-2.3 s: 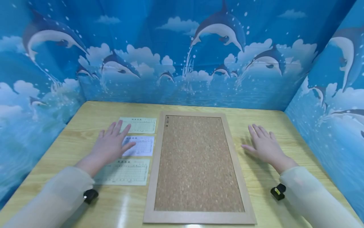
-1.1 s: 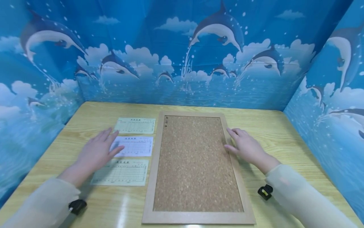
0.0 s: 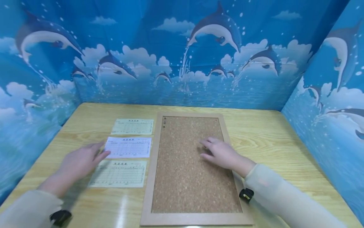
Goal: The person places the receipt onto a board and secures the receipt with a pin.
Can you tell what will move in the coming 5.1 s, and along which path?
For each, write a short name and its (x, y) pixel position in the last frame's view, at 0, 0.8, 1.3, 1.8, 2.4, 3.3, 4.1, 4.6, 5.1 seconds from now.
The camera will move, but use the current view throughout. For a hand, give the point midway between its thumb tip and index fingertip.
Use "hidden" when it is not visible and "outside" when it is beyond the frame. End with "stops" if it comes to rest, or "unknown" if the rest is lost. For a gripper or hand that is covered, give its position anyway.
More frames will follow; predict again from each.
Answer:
left hand: (107, 147) (102, 151) (101, 154) (99, 155) (98, 158) (97, 163) (98, 163) stops
right hand: (200, 149) (183, 154) (175, 158) (168, 162) (160, 164) (149, 172) stops

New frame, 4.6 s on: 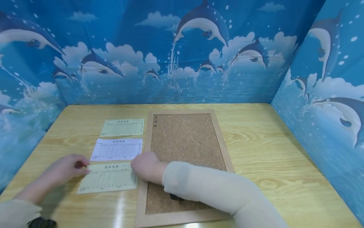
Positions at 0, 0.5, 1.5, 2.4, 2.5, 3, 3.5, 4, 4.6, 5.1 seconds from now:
pale green receipt: (109, 177) (109, 176) (109, 177) (106, 174) (106, 174) (109, 172) (113, 171) (120, 169) (125, 168) (135, 162)
left hand: (88, 170) (88, 170) (84, 169) (80, 166) (79, 165) (81, 164) (85, 165) (90, 164) (97, 165) (109, 160)
right hand: (140, 171) (141, 171) (137, 170) (129, 168) (129, 168) (133, 165) (141, 163) (145, 162) (151, 160) (161, 156)

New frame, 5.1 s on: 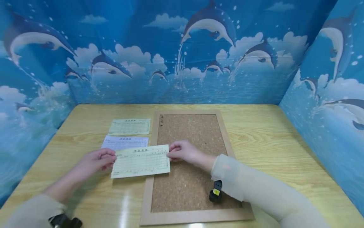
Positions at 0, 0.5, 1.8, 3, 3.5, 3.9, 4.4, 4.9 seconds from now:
pale green receipt: (142, 161) (153, 157) (171, 153) (182, 150) (184, 153) (186, 154) (187, 148) (188, 141)
left hand: (116, 158) (127, 154) (146, 148) (158, 144) (163, 144) (165, 143) (165, 142) (166, 138)
right hand: (166, 155) (176, 149) (195, 148) (205, 146) (206, 149) (206, 151) (209, 144) (208, 137)

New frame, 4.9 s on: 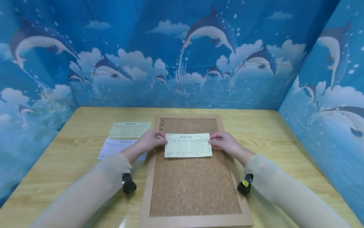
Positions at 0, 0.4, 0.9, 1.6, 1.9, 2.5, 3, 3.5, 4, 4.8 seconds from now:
pale green receipt: (188, 145) (189, 141) (189, 138) (189, 136) (189, 135) (190, 133) (190, 132) (190, 131) stops
left hand: (166, 141) (167, 137) (168, 134) (169, 132) (170, 130) (170, 125) (177, 136) unknown
right hand: (208, 141) (209, 138) (209, 134) (209, 132) (209, 131) (208, 130) (208, 128) (209, 126) (207, 129) (201, 139)

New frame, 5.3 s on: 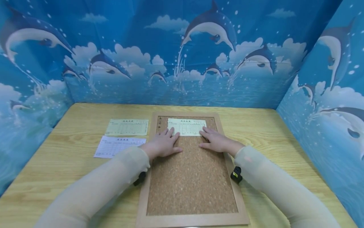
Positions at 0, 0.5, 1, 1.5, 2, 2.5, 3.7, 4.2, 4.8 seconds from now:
left hand: (181, 141) (181, 136) (181, 133) unknown

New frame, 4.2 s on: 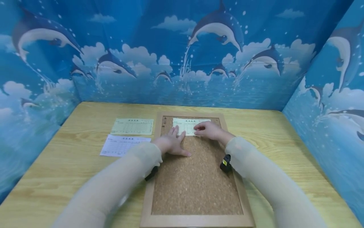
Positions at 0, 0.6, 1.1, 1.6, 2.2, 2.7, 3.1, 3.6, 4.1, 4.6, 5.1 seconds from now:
right hand: (193, 130) (193, 131) (192, 130) (184, 126) (176, 124) (173, 122) (169, 123) (165, 122) stops

